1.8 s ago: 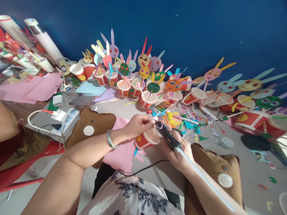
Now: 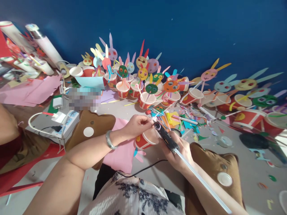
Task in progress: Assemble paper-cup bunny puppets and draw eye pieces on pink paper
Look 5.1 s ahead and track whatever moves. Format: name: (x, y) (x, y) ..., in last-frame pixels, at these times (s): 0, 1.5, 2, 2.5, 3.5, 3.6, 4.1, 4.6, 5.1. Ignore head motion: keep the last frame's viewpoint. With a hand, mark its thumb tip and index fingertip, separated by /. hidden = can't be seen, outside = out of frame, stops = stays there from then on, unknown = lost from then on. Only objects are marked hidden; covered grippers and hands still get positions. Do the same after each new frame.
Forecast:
black hot glue gun: (166, 137) (177, 134) (174, 141) stops
red paper cup puppet body: (147, 139) (136, 114) (136, 119) (136, 125) (148, 141) (149, 141) (148, 144) stops
blue paper bunny head with pink ears: (135, 153) (135, 153) (135, 153) (145, 145) (155, 116) (157, 114) (164, 116) (163, 117) (159, 117)
left hand: (155, 123)/(152, 128) (131, 94)/(137, 99) unknown
right hand: (162, 138)/(166, 140) (174, 134)/(183, 127) (131, 151)/(135, 143) (150, 145)/(148, 142) (156, 120)/(156, 118) (158, 117)/(157, 117) (165, 117)/(169, 114) (163, 115)/(167, 117) (159, 115)/(163, 119)

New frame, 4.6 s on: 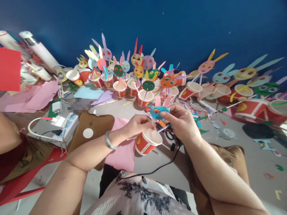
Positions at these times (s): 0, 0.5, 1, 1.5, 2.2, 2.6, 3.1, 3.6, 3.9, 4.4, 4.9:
right hand: (160, 111)/(165, 112) (157, 112)/(161, 115) (156, 112)/(161, 116) (156, 112)/(161, 117) (153, 117)/(151, 117) (153, 117)/(153, 118) (153, 119)/(153, 119) (153, 118)/(151, 116) (153, 117)/(153, 118) stops

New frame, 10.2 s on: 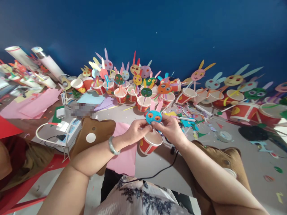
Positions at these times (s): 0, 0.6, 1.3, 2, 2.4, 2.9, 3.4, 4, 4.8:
red paper cup puppet body: (150, 142) (150, 142) (150, 141) (150, 143) (148, 136) (145, 123) (144, 125) (144, 127) (145, 128)
blue paper bunny head with pink ears: (154, 117) (154, 117) (153, 117) (154, 117) (149, 111) (140, 103) (135, 106) (139, 110) (143, 110)
left hand: (154, 126)/(151, 131) (155, 127)/(151, 132) (155, 126)/(150, 131) (155, 125)/(152, 131) (149, 117)/(147, 125) (141, 108)/(144, 115) (142, 109)/(143, 113) (146, 112)/(146, 116) (148, 115)/(146, 116)
right hand: (151, 121)/(150, 121) (150, 122)/(149, 121) (151, 122)/(151, 122) (152, 120)/(152, 121) (155, 116)/(151, 116) (148, 128)/(150, 108) (147, 128)/(149, 110) (146, 134)/(148, 110) (145, 133)/(147, 111)

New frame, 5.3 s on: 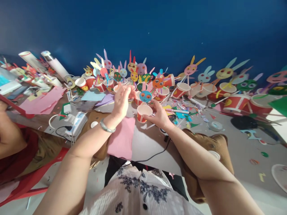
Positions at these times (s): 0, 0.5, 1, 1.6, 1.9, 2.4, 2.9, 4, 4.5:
blue paper bunny head with pink ears: (146, 96) (147, 93) (146, 93) (143, 96) (141, 97) (140, 99) (142, 99) (146, 95) (144, 97)
pink paper sheet: (122, 139) (121, 133) (113, 136) (118, 141) (118, 141) (120, 141) stops
left hand: (130, 84)/(134, 88) (135, 136)/(134, 123) (107, 135)/(105, 118) (130, 134)/(126, 136) (130, 132)/(128, 133) (132, 131)/(132, 132) (144, 134)/(143, 134) (144, 130)/(144, 132) (142, 118)/(143, 120)

